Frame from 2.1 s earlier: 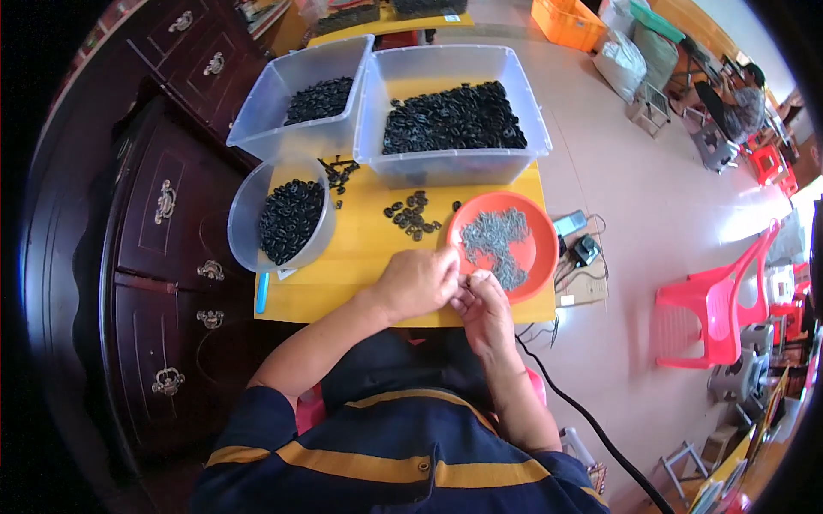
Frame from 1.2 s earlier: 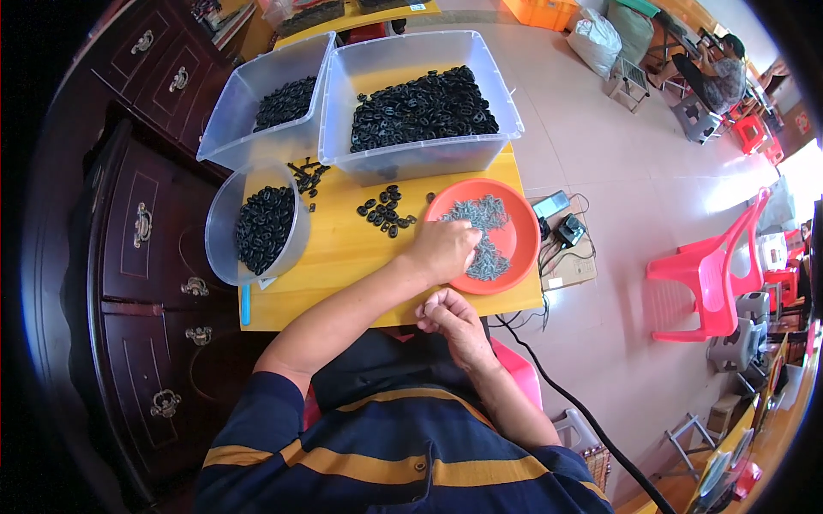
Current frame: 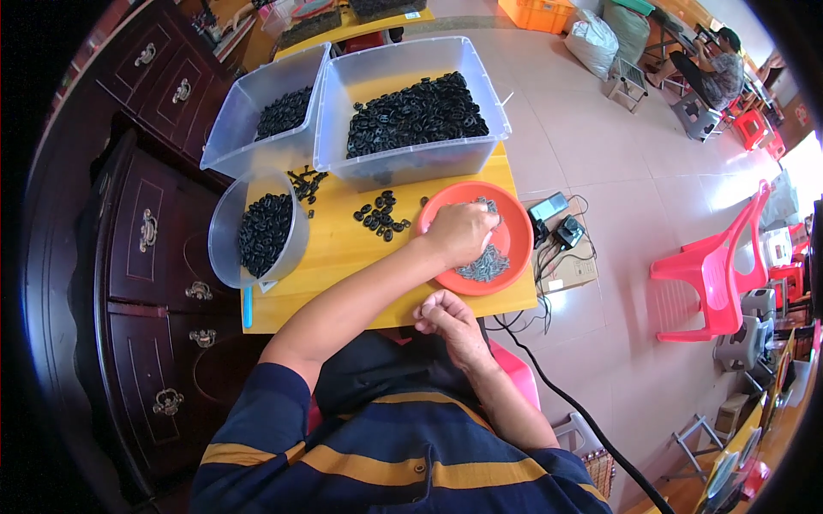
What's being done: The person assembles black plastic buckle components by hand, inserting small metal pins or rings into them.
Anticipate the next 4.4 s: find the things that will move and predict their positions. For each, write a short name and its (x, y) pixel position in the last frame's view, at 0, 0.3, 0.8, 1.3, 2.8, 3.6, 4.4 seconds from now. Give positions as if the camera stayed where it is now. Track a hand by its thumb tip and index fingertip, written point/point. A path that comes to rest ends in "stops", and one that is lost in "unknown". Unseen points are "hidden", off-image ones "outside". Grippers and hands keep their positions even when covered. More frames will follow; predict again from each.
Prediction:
black oval buckle piece: hidden hidden hidden (420, 303) (395, 298) (407, 295) (404, 295)
left hand: (486, 230)/(487, 229) (501, 227)/(499, 227) (502, 228)/(502, 219) (391, 289)/(396, 289) (385, 299)/(386, 281) (380, 245)/(382, 233) (374, 225)/(371, 222)
right hand: (428, 307)/(426, 308) (428, 306)/(425, 308) (432, 305)/(431, 307) (423, 299)/(424, 295) (397, 300)/(397, 295) (409, 297)/(410, 290) (407, 297)/(407, 291)

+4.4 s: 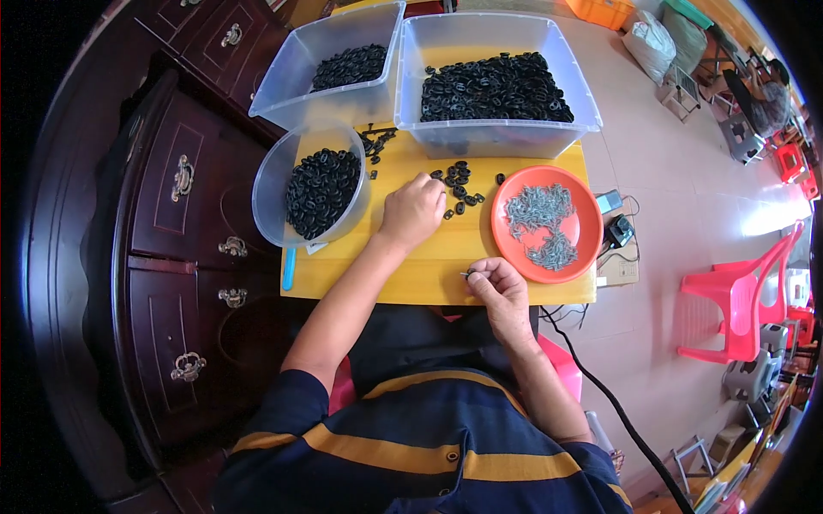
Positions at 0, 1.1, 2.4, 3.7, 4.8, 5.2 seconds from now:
left hand: (443, 195)/(439, 192) (455, 271)/(466, 261) (452, 272)/(456, 252) (466, 280)/(469, 248) (468, 278)/(471, 257) (464, 271)/(467, 256)
right hand: (474, 275)/(474, 269) (484, 262)/(483, 256) (472, 269)/(472, 264) (472, 267)/(464, 270) (478, 264)/(468, 267) (480, 261)/(470, 264)

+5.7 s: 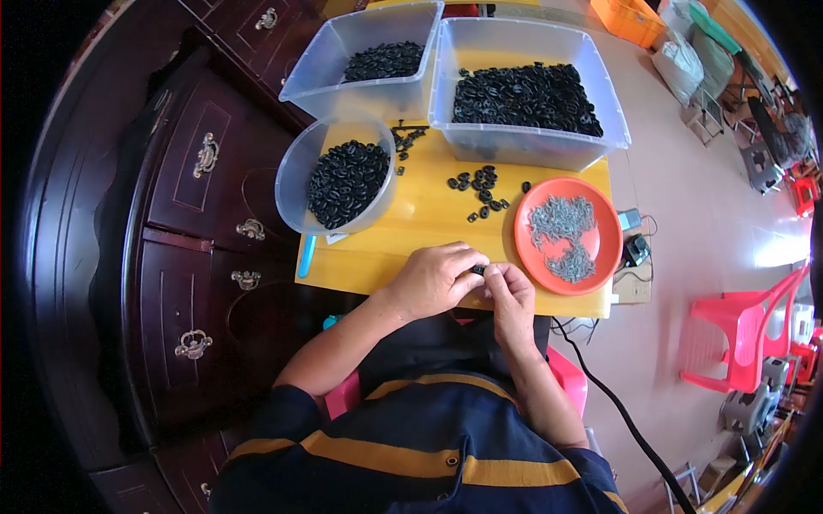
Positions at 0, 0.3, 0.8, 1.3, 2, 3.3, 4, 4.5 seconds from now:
black oval buckle piece: (472, 217) (472, 217) (472, 217) hidden hidden (487, 301) (517, 286) hidden
left hand: (480, 278)/(482, 262) (414, 191)/(421, 187) (469, 222)/(466, 209) (470, 221)/(465, 218) (507, 273)/(507, 274) (545, 236)/(544, 232) (516, 255)/(516, 253) (488, 275)/(491, 274)
right hand: (493, 268)/(484, 273) (481, 280)/(474, 284) (483, 283)/(477, 287) (484, 280)/(478, 286) (510, 279)/(510, 277) (493, 300)/(487, 297) (524, 285)/(521, 281) (497, 281)/(497, 274)

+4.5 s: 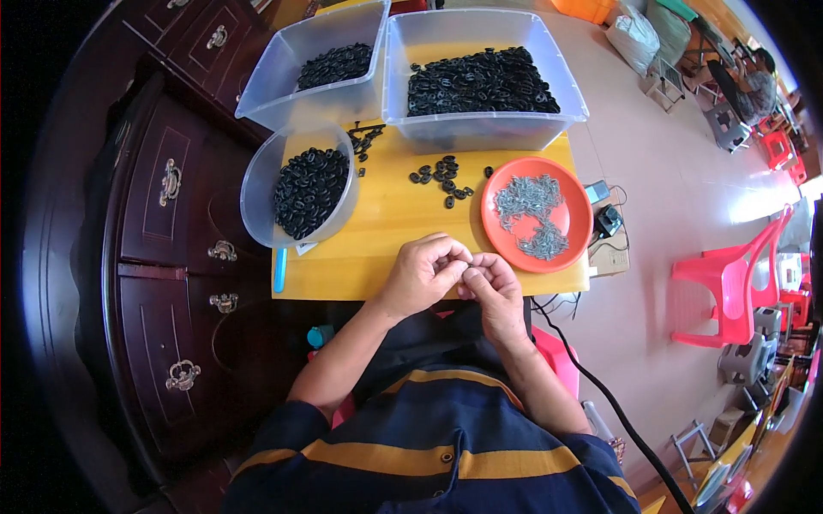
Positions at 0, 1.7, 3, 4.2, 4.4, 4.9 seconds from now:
black oval buckle piece: (449, 202) (449, 202) (446, 246) (438, 242) (436, 243) (449, 258)
left hand: (461, 264)/(464, 263) (452, 266)/(461, 246) (447, 252)/(449, 239) (439, 248)/(439, 244) (440, 248)/(441, 242) (448, 267)/(454, 250)

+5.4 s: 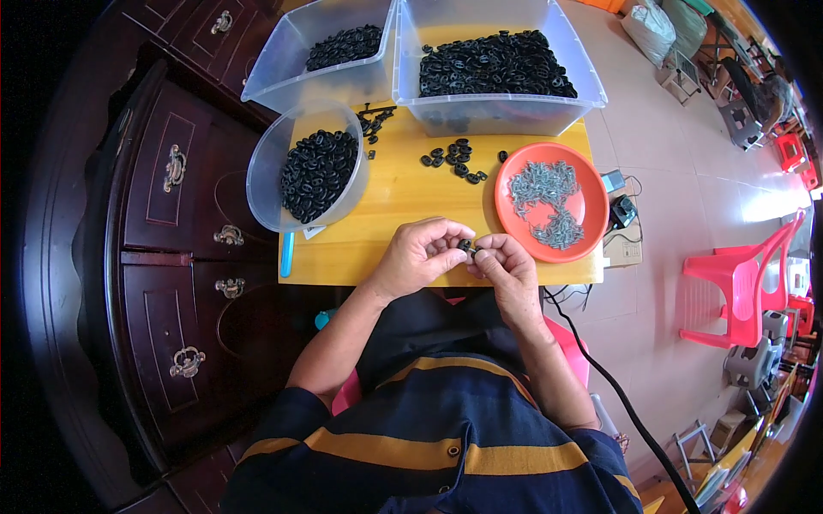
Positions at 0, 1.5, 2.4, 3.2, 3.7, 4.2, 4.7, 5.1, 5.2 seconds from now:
black oval buckle piece: hidden hidden hidden hidden (454, 192) (455, 195) (482, 236) (489, 251) (489, 254)
left hand: (463, 253)/(469, 238) (474, 254)/(478, 236) (473, 255)/(475, 247) (461, 193)/(465, 166) (441, 177)/(439, 166) (456, 201)/(453, 194) (476, 238)/(478, 238) (458, 223)/(455, 219) (454, 222)/(453, 215)
right hand: (481, 252)/(478, 245) (488, 244)/(480, 247) (487, 248)/(478, 256) (471, 261)/(466, 266) (470, 260)/(465, 262) (471, 259)/(465, 260) (480, 247)/(481, 246) (490, 254)/(492, 256) (490, 257)/(493, 258)

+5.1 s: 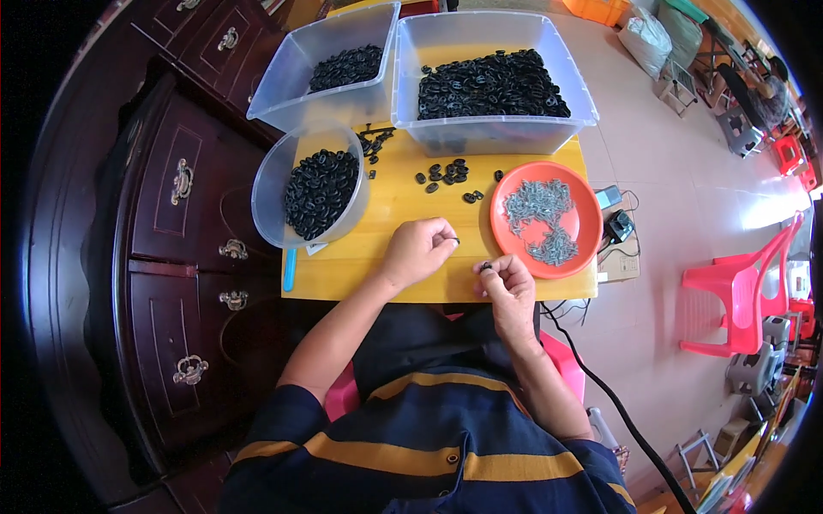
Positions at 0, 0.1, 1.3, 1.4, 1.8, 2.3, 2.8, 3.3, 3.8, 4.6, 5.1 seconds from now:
black oval buckle piece: (485, 267) (485, 270) (497, 278) (499, 278) hidden hidden hidden hidden (516, 249) (487, 262) (483, 268)
black oval buckle piece: (455, 240) (454, 238) (449, 223) stops
left hand: (454, 240)/(452, 237) (451, 239)/(450, 232) (517, 229)/(514, 220) (516, 228)/(515, 222) (522, 229)/(523, 224) (522, 256)/(525, 256) (499, 260)/(496, 258) (472, 262)/(467, 267) (463, 261)/(462, 266) (477, 258)/(475, 259) (473, 265)/(472, 265)
right hand: (486, 270)/(488, 272) (485, 273)/(489, 274) (500, 278)/(496, 276) (503, 277)/(498, 278) (515, 274)/(509, 273) (526, 262)/(516, 261) (509, 264)/(505, 266) (492, 267)/(492, 270) (523, 246)/(524, 242) (489, 268)/(490, 258) (482, 272)/(484, 266)

